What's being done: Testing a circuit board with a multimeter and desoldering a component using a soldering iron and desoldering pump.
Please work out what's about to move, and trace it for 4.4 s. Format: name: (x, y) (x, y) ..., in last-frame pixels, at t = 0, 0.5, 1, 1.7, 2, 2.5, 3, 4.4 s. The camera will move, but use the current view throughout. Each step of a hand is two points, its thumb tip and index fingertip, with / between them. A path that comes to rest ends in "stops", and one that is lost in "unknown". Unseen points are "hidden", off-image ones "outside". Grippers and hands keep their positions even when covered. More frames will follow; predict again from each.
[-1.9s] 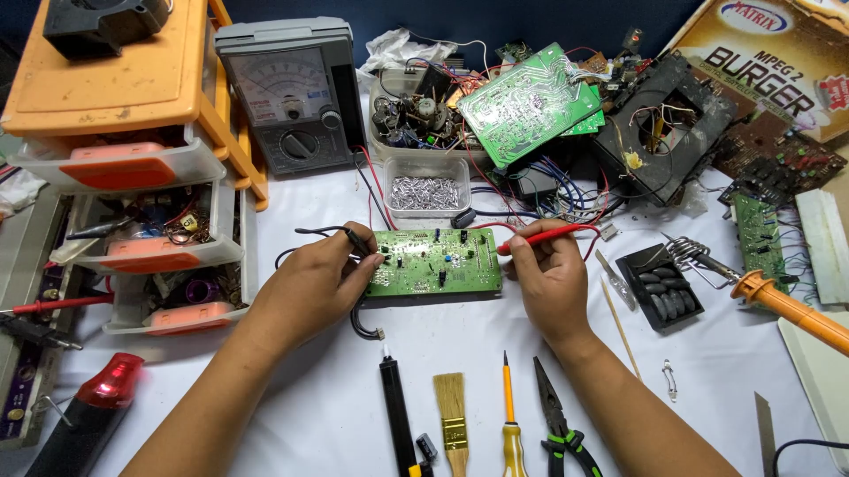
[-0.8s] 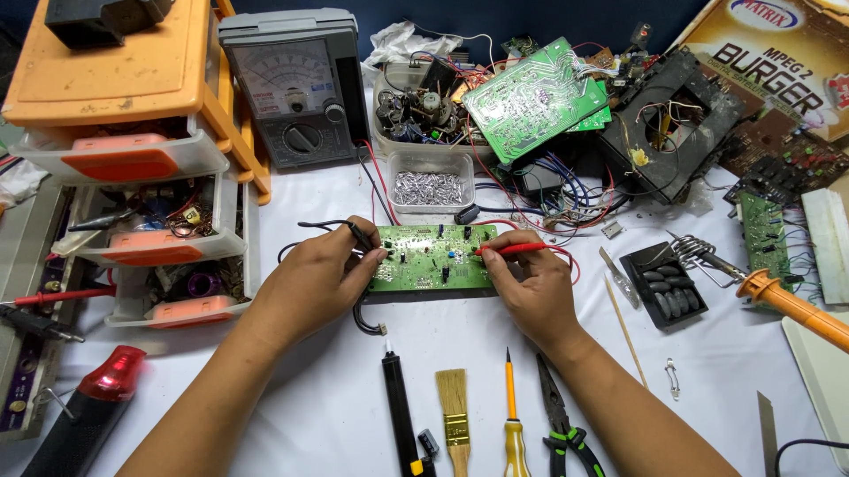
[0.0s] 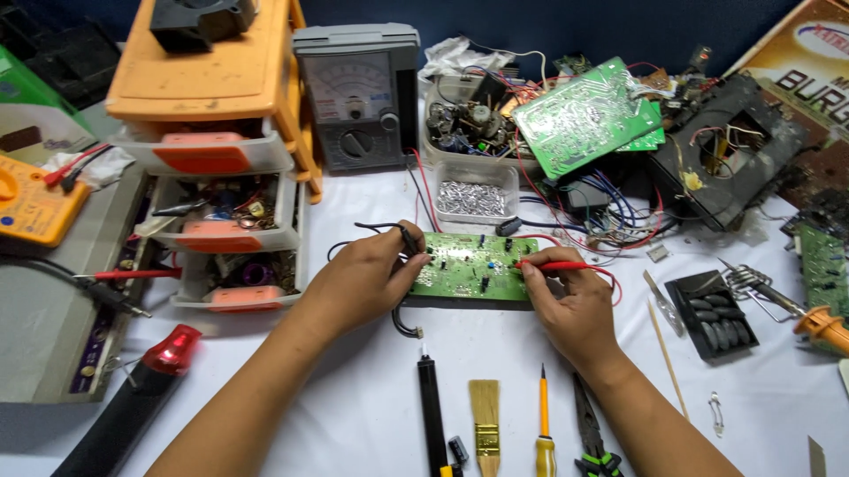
red multimeter probe: (554, 266) (554, 265) (585, 249) (583, 247) (583, 248) (582, 249) (582, 249) (590, 251)
right hand: (530, 267)/(532, 260) (528, 267)/(532, 260) (560, 248)/(564, 244) (560, 249)/(565, 245) (559, 248)/(565, 244) (559, 248)/(562, 245) (560, 247)/(565, 244) (567, 249)/(572, 246)

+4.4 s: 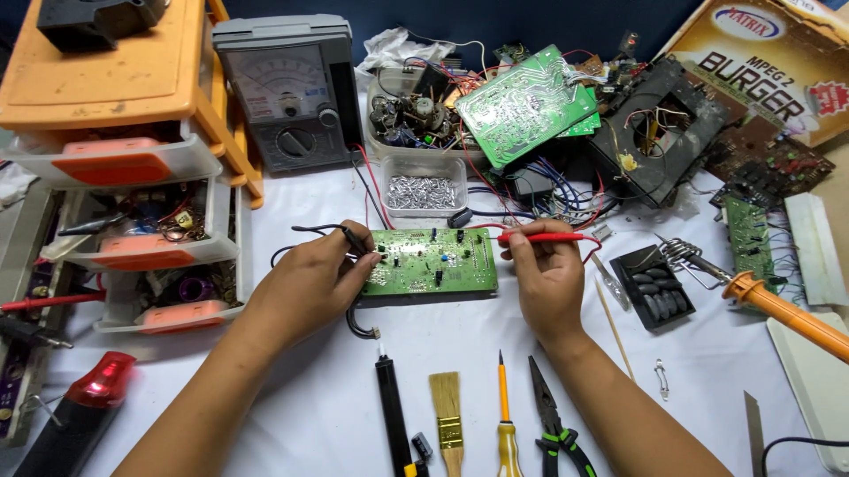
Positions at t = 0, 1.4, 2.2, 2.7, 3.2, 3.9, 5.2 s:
red multimeter probe: (539, 237) (504, 255) (502, 255) (503, 253) (499, 253) (550, 311) (535, 344)
black multimeter probe: (356, 242) (357, 242) (357, 242) (356, 241) (355, 242) (322, 215) (338, 221)
left hand: (368, 261)/(367, 252) (367, 263)/(367, 253) (368, 262)/(368, 251) (367, 263)/(369, 251) (367, 263)/(368, 252) (348, 234)/(333, 210) (336, 244)/(337, 224)
right hand: (517, 237)/(522, 234) (480, 260)/(481, 252) (483, 259)/(486, 251) (481, 258)/(484, 249) (473, 259)/(476, 252) (538, 337)/(546, 283) (588, 361)/(574, 348)

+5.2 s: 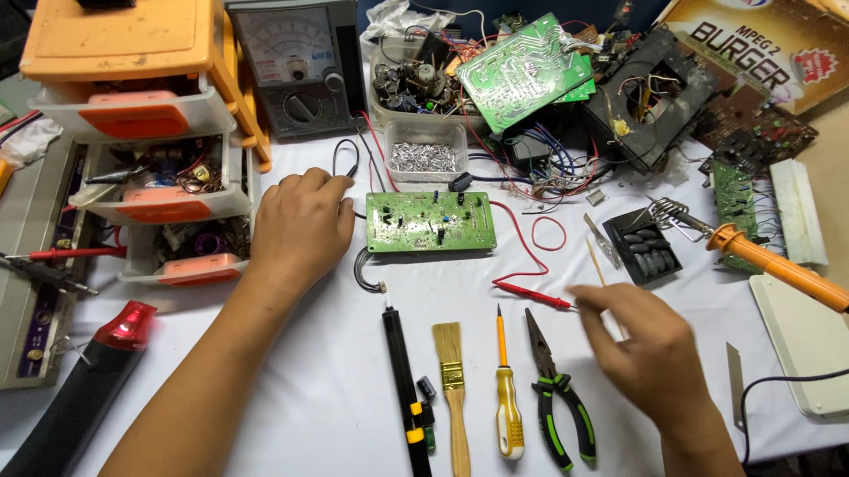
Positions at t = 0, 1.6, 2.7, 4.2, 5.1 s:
black multimeter probe: (348, 180) (336, 193) stops
orange soldering iron: (760, 257) (802, 221) (600, 238) stops
black and yellow desoldering pump: (406, 394) (405, 399) (385, 99) (412, 151) (424, 167)
left hand: (345, 204)/(346, 186) (410, 381)/(389, 398) (398, 90)/(399, 74) (433, 156)/(429, 141) (448, 172)/(446, 157)
right hand: (583, 304)/(570, 293) (835, 306)/(807, 301) (577, 221)/(569, 227) (590, 228)/(582, 239) (588, 226)/(581, 241)

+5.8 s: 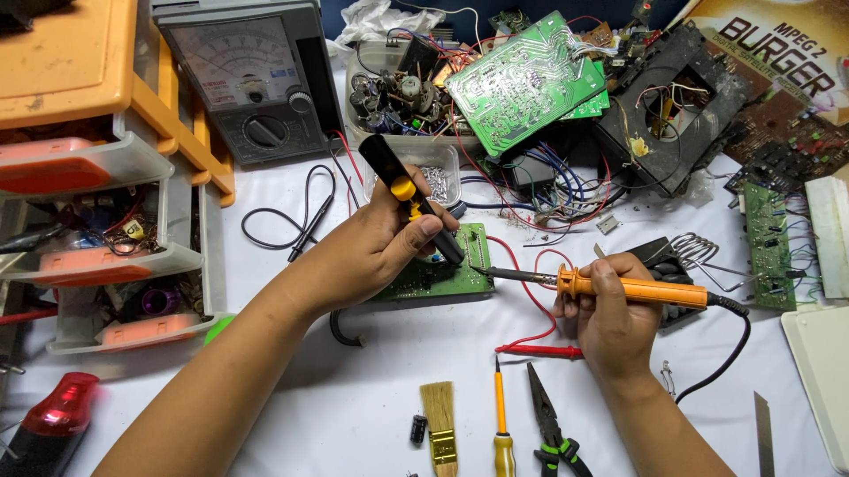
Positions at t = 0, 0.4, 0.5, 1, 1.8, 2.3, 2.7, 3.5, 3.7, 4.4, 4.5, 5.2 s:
orange soldering iron: (618, 289) (620, 288) (619, 288) (619, 288) (620, 290) (619, 290) (619, 289) (618, 290) (618, 289) (638, 289) (640, 291) (646, 293)
black and yellow desoldering pump: (411, 201) (411, 201) (412, 202) (411, 201) (414, 205) (414, 206) (414, 205) (417, 210) (418, 210) (363, 103) (362, 88) (401, 74)
left hand: (434, 222)/(435, 197) (435, 222)/(436, 197) (435, 222)/(437, 196) (436, 222)/(434, 199) (437, 226)/(436, 205) (438, 226)/(436, 208) (439, 227)/(438, 207) (443, 231)/(442, 218) (444, 232)/(441, 218) (393, 110)/(393, 86) (381, 68)/(396, 75) (405, 48)/(419, 76)
right hand: (603, 266)/(591, 278) (603, 265)/(591, 277) (603, 266)/(593, 278) (602, 267)/(591, 278) (603, 265)/(590, 280) (602, 266)/(589, 280) (602, 265)/(591, 278) (602, 263)/(587, 279) (601, 263)/(587, 280) (624, 263)/(611, 279) (629, 263)/(606, 278) (631, 265)/(615, 275)

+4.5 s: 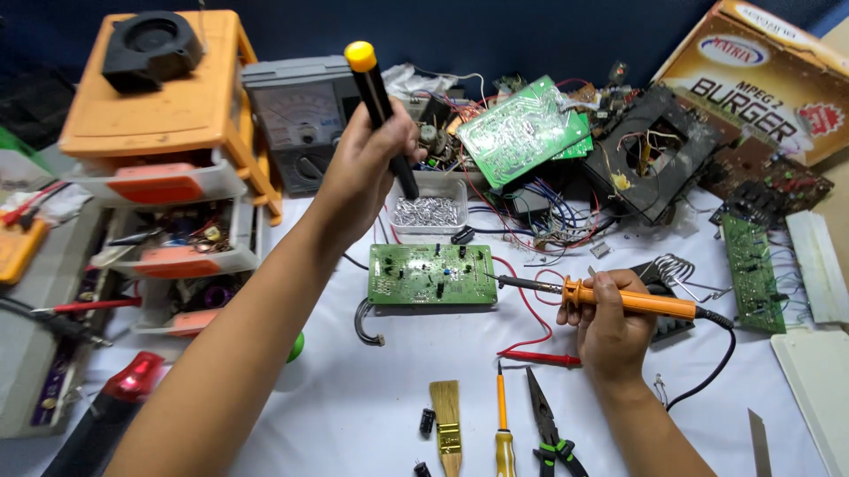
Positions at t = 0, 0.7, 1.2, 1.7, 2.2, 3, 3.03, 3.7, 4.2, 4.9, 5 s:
orange soldering iron: (617, 299) (627, 306) (624, 304) (625, 305) (623, 305) (624, 307) (624, 308) outside outside (793, 310) (792, 309)
black and yellow desoldering pump: (386, 130) (414, 121) (410, 127) (412, 124) (397, 120) (390, 129) (387, 126) (318, 168) (312, 174) (322, 180) (377, 253)
left hand: (399, 116)/(410, 122) (418, 104)/(428, 124) (437, 117)/(432, 127) (416, 100)/(431, 120) (422, 121)/(415, 84) (387, 107)/(406, 122) (384, 107)/(405, 121) (326, 167)/(318, 151) (321, 179)/(311, 163) (351, 209)/(327, 182) (388, 288)/(376, 268)
right hand: (606, 275)/(589, 290) (608, 277)/(596, 287) (607, 277)/(595, 289) (608, 278)/(595, 290) (607, 280)/(595, 292) (606, 281)/(596, 296) (607, 281)/(597, 296) outside (838, 285)/(825, 310) (786, 278)/(775, 293) (784, 278)/(776, 290)

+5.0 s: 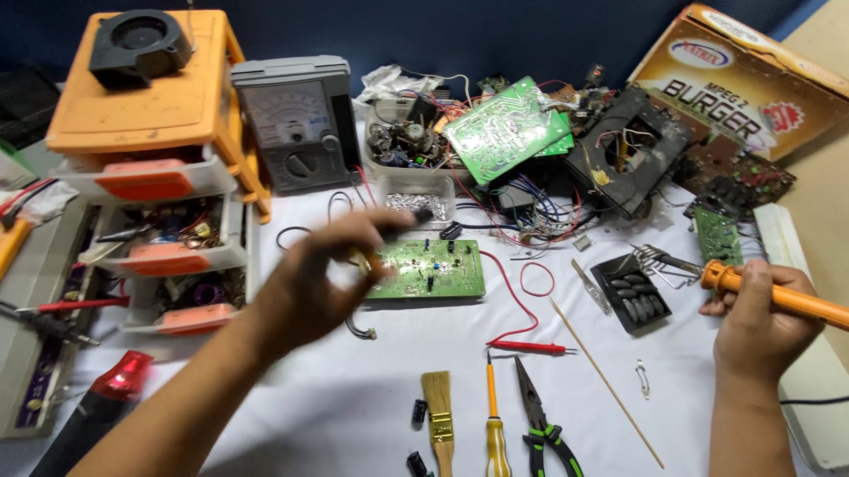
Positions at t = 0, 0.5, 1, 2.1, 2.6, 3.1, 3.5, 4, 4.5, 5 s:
red multimeter probe: (528, 347) (528, 347) (528, 347) (528, 347) (520, 343) (557, 257) (537, 252) (531, 260) (532, 257) (525, 254)
black multimeter probe: (332, 242) (332, 242) (332, 242) (332, 242) (336, 229) (335, 186) (331, 187) (341, 210) (347, 217) (350, 219)
orange soldering iron: (764, 291) (750, 281) (750, 285) (734, 300) stops
black and yellow desoldering pump: (371, 241) (382, 417) (374, 418) (377, 403) stops
left hand: (384, 274)/(372, 254) (367, 433)/(381, 440) (355, 429)/(387, 416) (307, 299)/(313, 273) (326, 244)/(317, 242) (331, 203)/(342, 205) (344, 194)/(345, 188) (358, 227)/(357, 221) (358, 235)/(359, 226) (362, 239)/(363, 230)
right hand: (757, 263)/(749, 274) (762, 263)/(742, 271) (762, 264)/(744, 274) (620, 363)/(619, 356) (533, 351)/(530, 345) (547, 262)/(539, 253) (531, 250)/(525, 242) (526, 262)/(523, 250) (524, 260)/(522, 248) (517, 257)/(516, 246)

